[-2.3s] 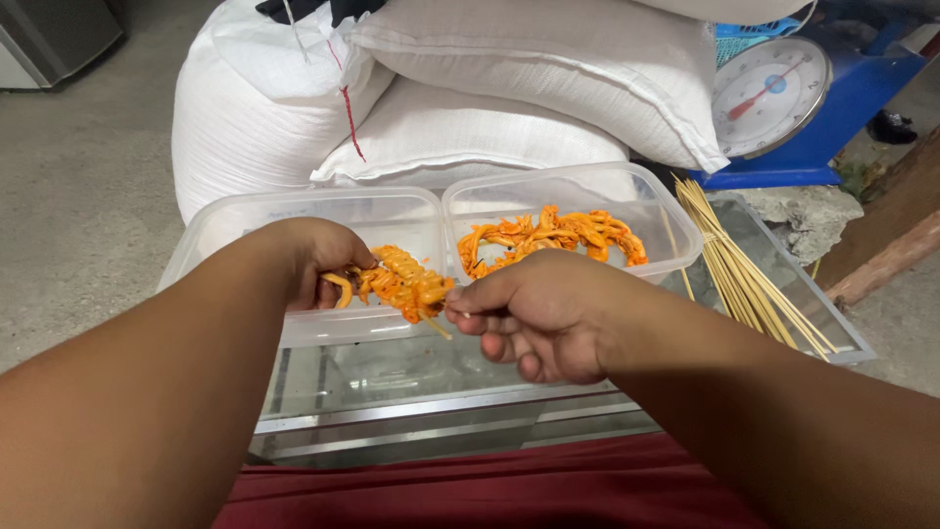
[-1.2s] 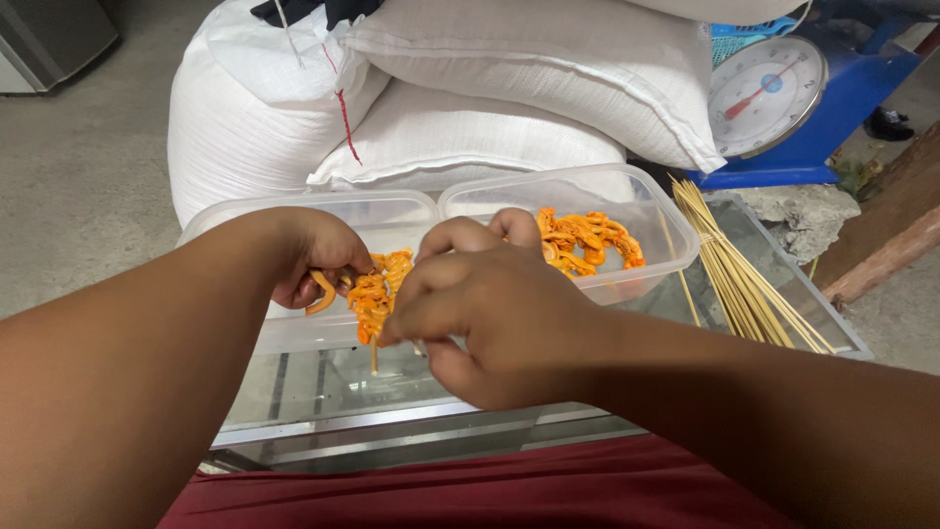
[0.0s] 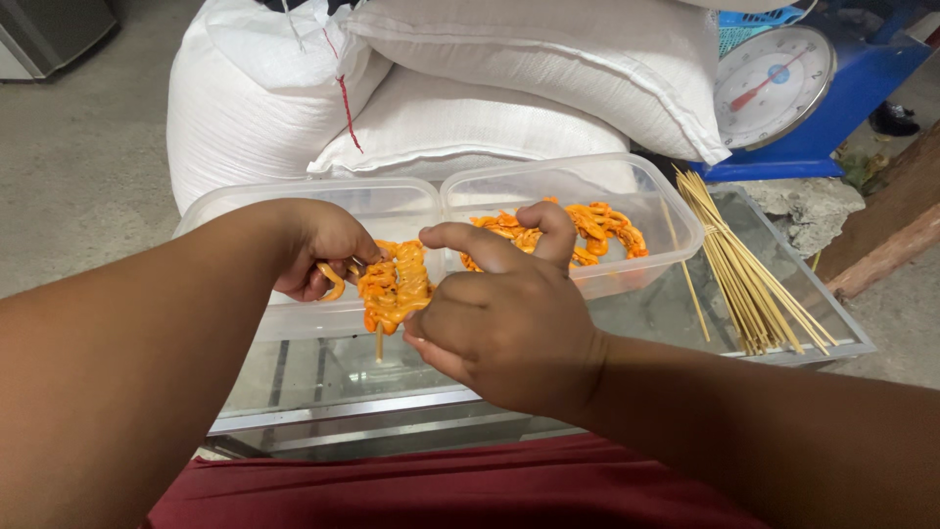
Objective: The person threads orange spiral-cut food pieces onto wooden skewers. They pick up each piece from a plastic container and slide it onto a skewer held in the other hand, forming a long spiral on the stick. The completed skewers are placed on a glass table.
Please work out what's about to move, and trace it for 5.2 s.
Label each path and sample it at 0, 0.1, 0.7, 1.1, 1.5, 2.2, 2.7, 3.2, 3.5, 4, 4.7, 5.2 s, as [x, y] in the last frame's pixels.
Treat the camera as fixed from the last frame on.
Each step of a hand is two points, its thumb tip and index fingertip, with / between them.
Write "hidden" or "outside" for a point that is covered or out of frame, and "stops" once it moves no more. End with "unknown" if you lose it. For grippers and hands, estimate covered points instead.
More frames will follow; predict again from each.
wooden skewer: hidden hidden hidden hidden hidden hidden hidden [741, 319] [744, 272] [716, 206] [604, 165] [606, 153]
short orange food strip: [333, 281] [333, 280] [359, 188] [433, 145] [446, 145] [455, 158] [455, 162] [457, 165] [457, 166] [450, 158] [442, 151] [435, 152]
left hand: [384, 257]/[373, 271] [385, 256]/[371, 274] [360, 132]/[376, 131] [422, 117]/[441, 80] [443, 122]/[447, 84] [456, 125]/[461, 90] [461, 128]/[467, 97] [465, 132]/[469, 97] [469, 132]/[473, 98] [466, 121]/[470, 87] [456, 107]/[461, 96] [450, 112]/[453, 99]
right hand: [417, 340]/[429, 336] [415, 350]/[420, 336] [642, 160]/[643, 160] [718, 215]/[716, 220] [743, 278]/[747, 274] [749, 289]/[760, 289] [734, 296]/[756, 296] [739, 313]/[764, 320] [748, 262]/[767, 258] [697, 182]/[714, 196] [652, 193]/[646, 186] [659, 182]/[647, 172]

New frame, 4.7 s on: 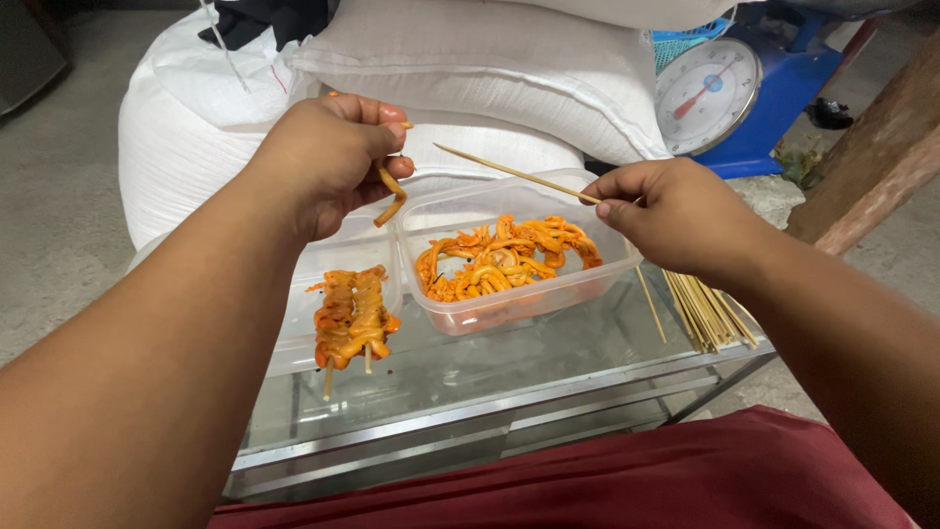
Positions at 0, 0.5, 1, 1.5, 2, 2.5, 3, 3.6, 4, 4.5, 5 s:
wooden skewer: [551, 185] [552, 174] [552, 173] [552, 173] [557, 177] [562, 182] [561, 182] [558, 185] [560, 185] [540, 177] [537, 166]
short orange food strip: [391, 181] [383, 183] [379, 185] [376, 191] [373, 199] [377, 202] [377, 207] [368, 210] [378, 218] [399, 227] [411, 221]
left hand: [400, 138]/[405, 127] [395, 143]/[397, 130] [394, 147]/[396, 136] [392, 150]/[394, 139] [387, 160]/[392, 152] [394, 161]/[397, 153] [395, 169]/[398, 161] [386, 171]/[389, 165] [393, 176]/[396, 170] [415, 183]/[415, 178] [427, 167]/[423, 167]
right hand: [597, 210]/[592, 203] [603, 199]/[592, 190] [599, 195]/[596, 190] [601, 191]/[597, 185] [599, 190]/[598, 187] [607, 196]/[611, 192] [607, 194]/[610, 190] [600, 197]/[602, 193] [603, 193]/[604, 184] [607, 186]/[598, 171] [603, 173]/[592, 163]

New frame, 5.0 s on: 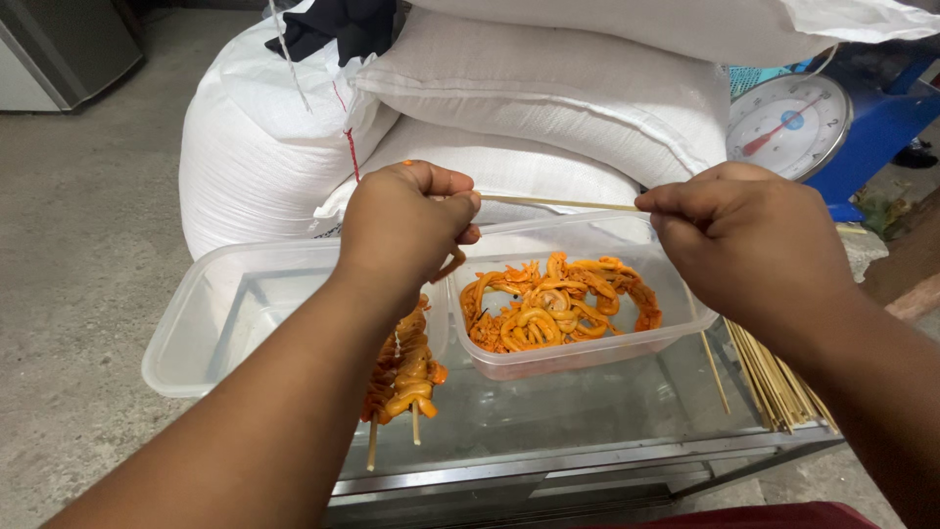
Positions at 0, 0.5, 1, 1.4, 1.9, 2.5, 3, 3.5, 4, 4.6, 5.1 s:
wooden skewer: [587, 204] [585, 210] [593, 216] [594, 211] [587, 217] [594, 218] [598, 214] [602, 225] [599, 225] [608, 232] [589, 227]
short orange food strip: [454, 254] [481, 207] [489, 203] [490, 198] [495, 156] [502, 199] [505, 206] [509, 221] [500, 203] [500, 200] [503, 173]
left hand: [474, 201]/[470, 199] [494, 220]/[485, 198] [482, 190]/[483, 205] [482, 183]/[486, 197] [486, 148]/[509, 167] [474, 195]/[472, 189] [483, 207]/[478, 191] [502, 224]/[503, 210] [484, 176]/[488, 193] [488, 164]/[498, 196] [482, 162]/[487, 171]
right hand: [660, 218]/[647, 205] [650, 221]/[639, 206] [665, 231]/[655, 220] [662, 232]/[656, 219] [635, 248]/[623, 243] [652, 240]/[647, 234] [671, 231]/[661, 217] [664, 238]/[654, 219] [664, 244]/[661, 245] [661, 249]/[651, 253] [644, 257]/[633, 260]

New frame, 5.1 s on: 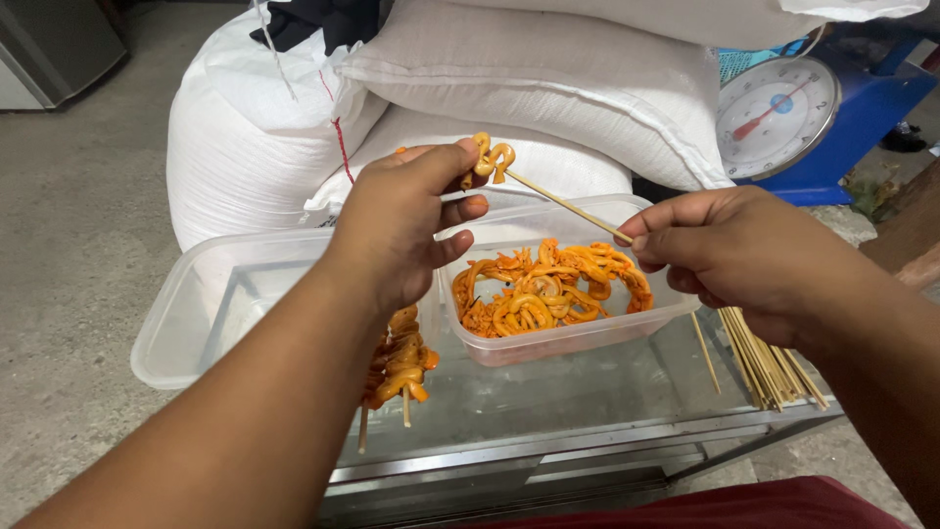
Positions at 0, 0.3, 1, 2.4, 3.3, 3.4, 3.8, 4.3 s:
wooden skewer: [580, 213] [578, 208] [598, 209] [596, 220] [608, 218] stops
short orange food strip: [492, 159] [497, 154] [524, 163] [526, 173] [538, 173] stops
left hand: [470, 148]/[476, 157] [490, 147]/[495, 168] [488, 275]/[505, 266] [481, 242]/[493, 236] [521, 322]/[508, 319] [522, 313]/[509, 317] [510, 301]/[497, 302] [471, 316]/[487, 316]
right hand: [636, 242]/[625, 246] [631, 238]/[621, 239] [651, 238]/[643, 239] [640, 248]/[630, 248] [655, 251]/[646, 251] stops

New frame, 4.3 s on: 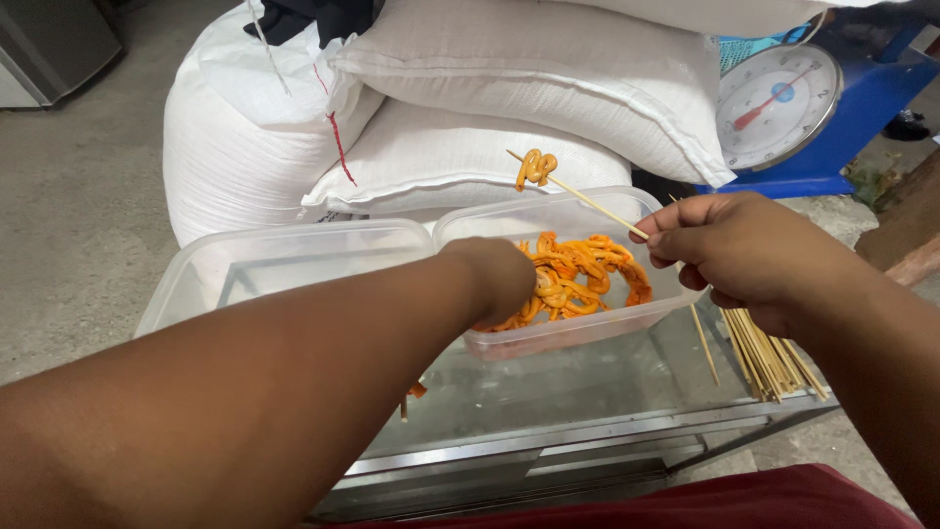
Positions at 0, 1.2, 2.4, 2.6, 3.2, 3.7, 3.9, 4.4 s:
wooden skewer: [607, 212] [594, 189] [639, 206] [647, 210] [601, 196] [593, 190] [597, 190] [604, 188]
short orange food strip: [535, 168] [525, 112] [571, 141] [579, 152] [522, 156] [504, 172] [506, 176] [525, 176]
long orange food strip: hidden [541, 216] [487, 227] [465, 219] [445, 256] [450, 259] [450, 261] [456, 269]
left hand: [473, 311]/[490, 311] [513, 155]/[524, 173] [433, 153]/[434, 159] [395, 145]/[402, 140] [468, 162]/[467, 157] [480, 169]/[476, 160] [479, 172]/[474, 161] [481, 195]/[476, 178]
right hand: [652, 245]/[643, 245] [591, 232]/[603, 244] [638, 247]/[654, 262] [649, 252]/[676, 272] [634, 222]/[632, 220] [634, 210]/[634, 198] [640, 205]/[638, 191] [657, 207]/[661, 194]

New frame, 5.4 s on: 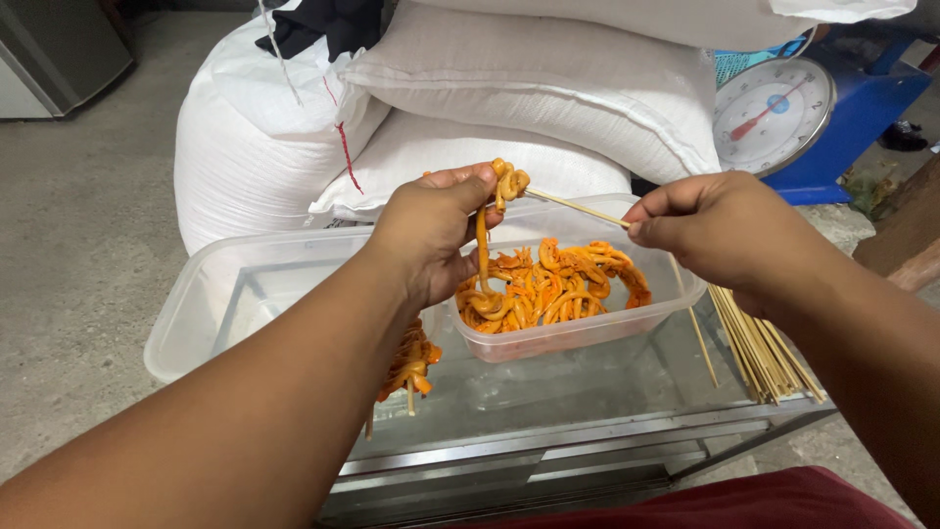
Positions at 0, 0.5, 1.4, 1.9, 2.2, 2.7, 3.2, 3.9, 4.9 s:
wooden skewer: [595, 213] [587, 213] [593, 199] [600, 198] [601, 201] [599, 217] [604, 233] [594, 237] [586, 264]
short orange food strip: [514, 182] [518, 164] [528, 184] [530, 192] [526, 199] [531, 203] [534, 205] [518, 192] [497, 169]
long orange food strip: [482, 250] [490, 237] [462, 248] [463, 255] [469, 262] [474, 242] [491, 238] [485, 240] [486, 154]
left hand: [496, 166]/[502, 171] [508, 137]/[518, 158] [481, 181]/[481, 169] [482, 193]/[481, 181] [488, 203]/[486, 192] [493, 191]/[479, 109] [505, 188]/[480, 92] [509, 168]/[428, 99] [472, 113]/[487, 152]
right hand: [634, 233]/[628, 231] [619, 233]/[613, 232] [645, 224]/[642, 218] [653, 212]/[658, 202] [651, 208]/[653, 190] [650, 235]/[647, 235] [645, 252]/[638, 252] [618, 249]/[613, 257] [577, 257]/[572, 259]

